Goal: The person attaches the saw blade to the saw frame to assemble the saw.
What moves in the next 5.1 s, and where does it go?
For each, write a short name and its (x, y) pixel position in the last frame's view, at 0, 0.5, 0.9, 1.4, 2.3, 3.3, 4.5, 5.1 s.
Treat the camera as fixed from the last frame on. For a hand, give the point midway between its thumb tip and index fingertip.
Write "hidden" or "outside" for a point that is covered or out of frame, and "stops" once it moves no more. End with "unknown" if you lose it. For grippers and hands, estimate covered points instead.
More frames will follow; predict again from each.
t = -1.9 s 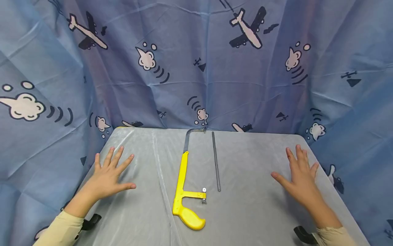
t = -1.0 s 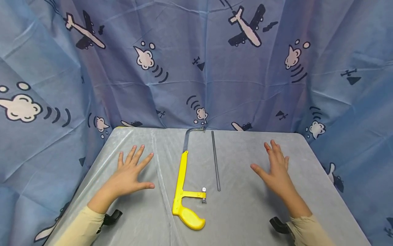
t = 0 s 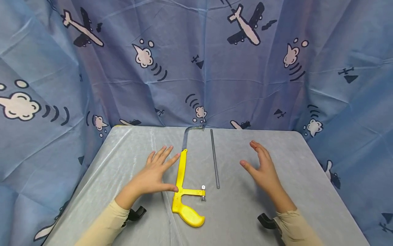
right hand: (252, 152) (245, 155) (239, 156) (232, 157) (228, 161) (222, 164) stops

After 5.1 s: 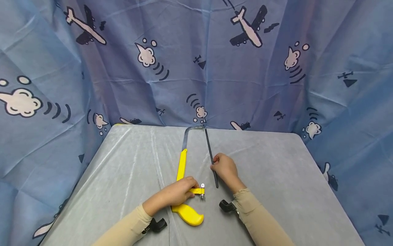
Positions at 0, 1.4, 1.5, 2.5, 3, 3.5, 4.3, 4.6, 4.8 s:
thin metal saw blade: (211, 157) (205, 155) stops
right hand: (219, 164) (212, 160) (212, 160) (211, 162) stops

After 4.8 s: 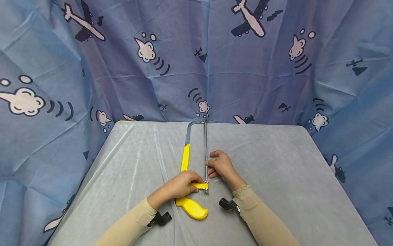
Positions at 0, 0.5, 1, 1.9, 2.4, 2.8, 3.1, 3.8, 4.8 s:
right hand: (214, 158) (214, 158) (214, 160) (216, 186) (214, 189) (216, 189) (217, 187) (217, 187) (214, 193)

